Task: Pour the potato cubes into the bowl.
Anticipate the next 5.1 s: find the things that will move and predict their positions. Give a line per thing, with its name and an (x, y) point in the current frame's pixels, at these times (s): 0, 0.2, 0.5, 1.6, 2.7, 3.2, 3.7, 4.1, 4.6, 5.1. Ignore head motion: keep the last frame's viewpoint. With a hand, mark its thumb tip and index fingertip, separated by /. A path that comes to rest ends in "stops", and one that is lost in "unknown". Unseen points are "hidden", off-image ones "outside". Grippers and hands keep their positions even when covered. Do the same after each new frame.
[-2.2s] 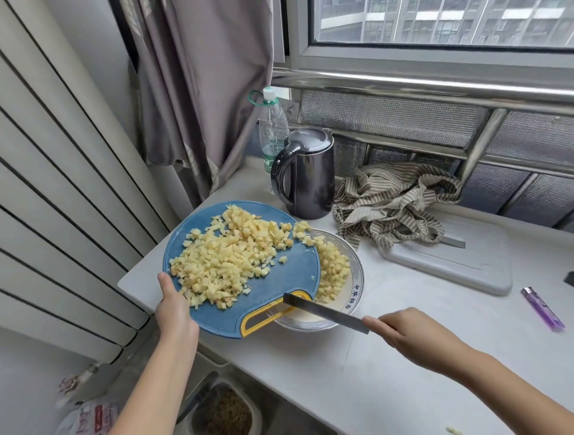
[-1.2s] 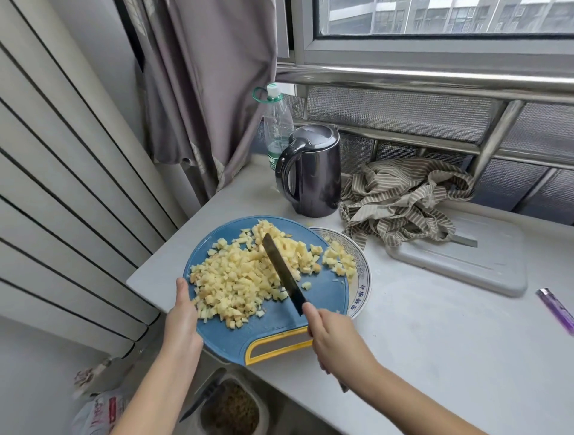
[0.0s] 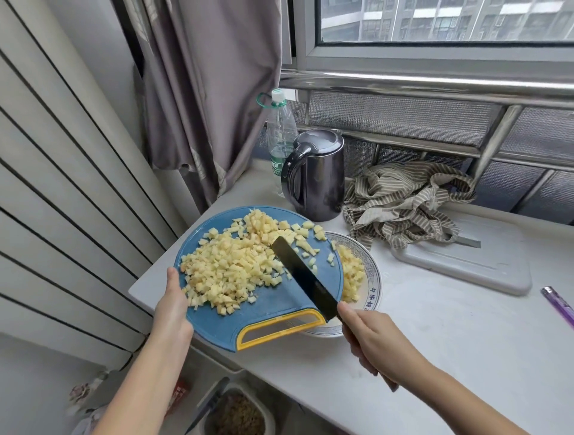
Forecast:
round blue cutting board with yellow handle: (258, 276) (264, 278) (255, 296) (255, 307) (239, 320) (248, 328) (244, 310) (256, 314) (257, 320) (254, 310)
black kitchen knife: (320, 297) (322, 327) (337, 327) (343, 332) (381, 284) (358, 314) (381, 283) (339, 317) (364, 302) (372, 279)
pile of diced potato cubes: (238, 261) (243, 262) (238, 276) (242, 274) (228, 279) (242, 282) (238, 268) (251, 267) (249, 274) (243, 260)
left hand: (180, 262)/(199, 274) (179, 258)/(202, 274) (179, 264)/(201, 283) (194, 254)/(208, 280) (197, 246)/(201, 271) (223, 241)/(223, 258) (226, 231)/(230, 253) (240, 230)/(236, 253) (245, 233)/(242, 255) (232, 228)/(235, 252)
right hand: (339, 304)/(355, 341) (345, 329)/(374, 362) (362, 328)/(396, 355) (369, 329)/(397, 351) (402, 293)/(428, 322) (383, 312)/(412, 331) (403, 291)/(432, 315) (361, 319)/(390, 326) (389, 310)/(409, 332) (394, 289)/(414, 320)

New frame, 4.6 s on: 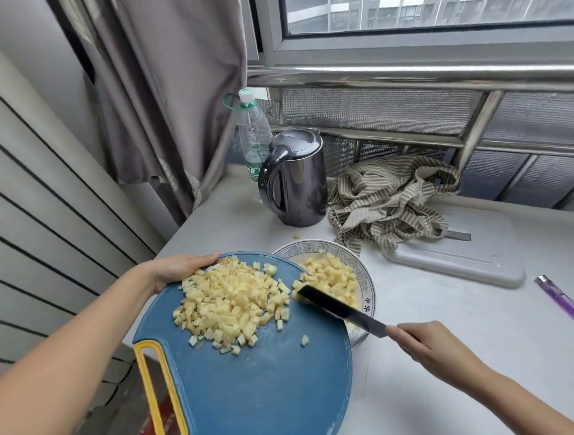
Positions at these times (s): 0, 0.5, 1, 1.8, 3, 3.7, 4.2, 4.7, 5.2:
round blue cutting board with yellow handle: (245, 351) (240, 338) (253, 340) (220, 345) (267, 365) (253, 372) (284, 365) (278, 386) (273, 389)
black kitchen knife: (361, 319) (367, 295) (306, 346) (358, 299) (338, 335) (353, 318) (310, 372) (347, 331) (379, 307)
pile of diced potato cubes: (231, 301) (221, 287) (230, 288) (197, 292) (233, 304) (214, 310) (248, 297) (230, 311) (227, 307)
left hand: (222, 254)/(222, 277) (208, 248)/(214, 275) (210, 249)/(218, 273) (178, 256)/(185, 278) (220, 266)/(223, 292) (203, 269)/(207, 301) (228, 260)/(231, 291) (227, 277)/(229, 305) (223, 279)/(229, 307)
right hand: (389, 330)/(411, 347) (392, 306)/(417, 337) (334, 359)/(365, 375) (378, 304)/(403, 342) (359, 334)/(393, 373) (379, 322)/(415, 359) (339, 372)/(381, 385) (368, 330)/(406, 363) (398, 307)/(426, 347)

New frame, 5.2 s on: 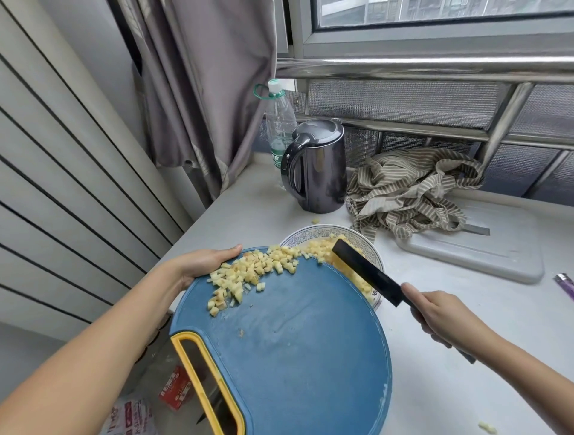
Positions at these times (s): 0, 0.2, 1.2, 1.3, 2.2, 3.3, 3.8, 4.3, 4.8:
round blue cutting board with yellow handle: (282, 346) (287, 343) (297, 341) (298, 341) (287, 328) (307, 334) (296, 347) (282, 334) (293, 329)
black kitchen knife: (383, 283) (371, 278) (331, 305) (335, 304) (327, 283) (324, 300) (355, 299) (361, 281) (309, 292)
pile of diced potato cubes: (246, 272) (251, 268) (270, 251) (272, 252) (353, 260) stops
left hand: (244, 248)/(247, 274) (248, 243)/(252, 271) (249, 239)/(255, 267) (252, 241)/(257, 267) (245, 229)/(247, 257) (260, 229)/(264, 262) (258, 244)/(262, 271) (240, 235)/(241, 258) (238, 225)/(238, 246)
right hand: (401, 284)/(424, 321) (390, 279)/(415, 316) (350, 301)/(379, 342) (356, 302)/(382, 343) (347, 287)/(371, 325) (344, 300)/(366, 347) (374, 302)/(386, 343) (376, 284)/(387, 325) (328, 291)/(337, 338)

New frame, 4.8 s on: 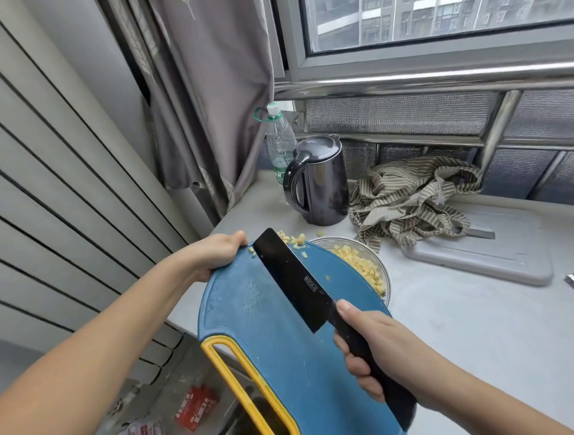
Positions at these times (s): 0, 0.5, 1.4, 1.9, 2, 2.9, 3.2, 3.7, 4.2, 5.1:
round blue cutting board with yellow handle: (301, 342) (306, 351) (262, 320) (271, 299) (275, 298) (258, 289) (267, 308) (261, 310) (240, 280) (232, 254)
black kitchen knife: (313, 304) (311, 298) (352, 290) (284, 260) (291, 262) (339, 258) (289, 273) (321, 280) (364, 284) (381, 323)
left hand: (244, 242)/(245, 263) (258, 231)/(259, 276) (228, 228)/(223, 252) (245, 201)/(238, 221) (245, 199)/(240, 220) (215, 200)/(214, 226) (231, 211)/(228, 239) (228, 216)/(227, 241) (190, 201)/(190, 226) (142, 237)/(155, 255)
right hand: (331, 302)/(342, 348) (328, 299)/(335, 342) (364, 294)/(364, 327) (295, 273)/(308, 311) (301, 276)/(312, 310) (347, 276)/(363, 306) (315, 307)/(327, 312) (326, 298)/(337, 315) (380, 300)/(401, 334) (426, 366)/(426, 362)

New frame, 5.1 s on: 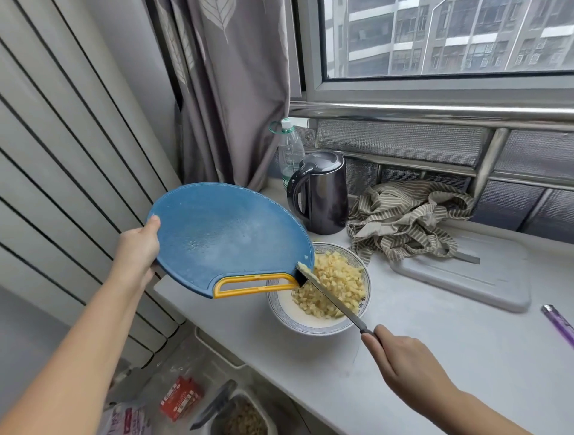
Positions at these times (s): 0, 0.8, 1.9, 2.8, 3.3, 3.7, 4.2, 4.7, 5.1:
round blue cutting board with yellow handle: (230, 239) (230, 246) (232, 238) (419, 334) (463, 361) (483, 373) (487, 364) stops
black kitchen knife: (347, 312) (356, 301) (336, 321) (489, 266) (491, 309) (470, 315) (381, 299) (402, 306) (461, 348)
left hand: (157, 214)/(165, 230) (154, 220)/(164, 242) (165, 222)/(162, 255) (368, 291)/(377, 315) (404, 317)/(410, 340) (416, 334)/(397, 323) (350, 324)/(367, 274) (328, 296)/(313, 284) (369, 336)/(376, 316)
right hand: (376, 347)/(384, 353) (372, 323)/(391, 347) (366, 363)/(371, 365) (546, 302)/outside (539, 334)/outside (507, 332)/(546, 357) (399, 307)/(415, 298) (434, 329)/(466, 336) (485, 372)/(509, 381)

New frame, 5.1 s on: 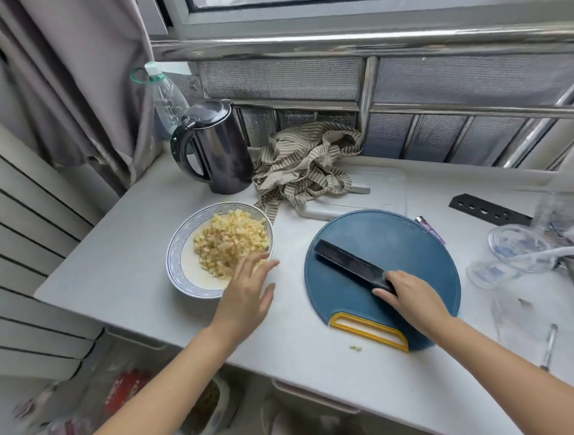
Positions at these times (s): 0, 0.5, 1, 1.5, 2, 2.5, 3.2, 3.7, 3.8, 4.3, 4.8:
white bowl with blue patterned rim: (220, 248) (220, 248) (220, 248) (220, 248) (233, 259) (202, 289) (204, 289) (204, 283) stops
pile of diced potato cubes: (231, 241) (231, 241) (231, 241) (231, 241) (241, 250) (213, 276) (215, 276) (213, 271) stops
left hand: (271, 285)/(275, 264) (308, 343)/(312, 324) (308, 343)/(310, 323) (208, 261)/(205, 243) (181, 235)/(178, 219) (148, 262)/(161, 245) (145, 263)/(151, 252) (145, 283)/(152, 278) (147, 292)/(158, 282) (145, 300)/(155, 283) (152, 317)/(168, 296)
right hand: (372, 286)/(390, 288) (361, 350)/(351, 347) (364, 344)/(355, 345) (272, 239)/(264, 237) (250, 203)/(254, 213) (231, 208)/(229, 196) (227, 213)/(221, 214) (218, 210)/(214, 208) (206, 208)/(202, 206) (219, 209)/(208, 210) (226, 226)/(228, 226)

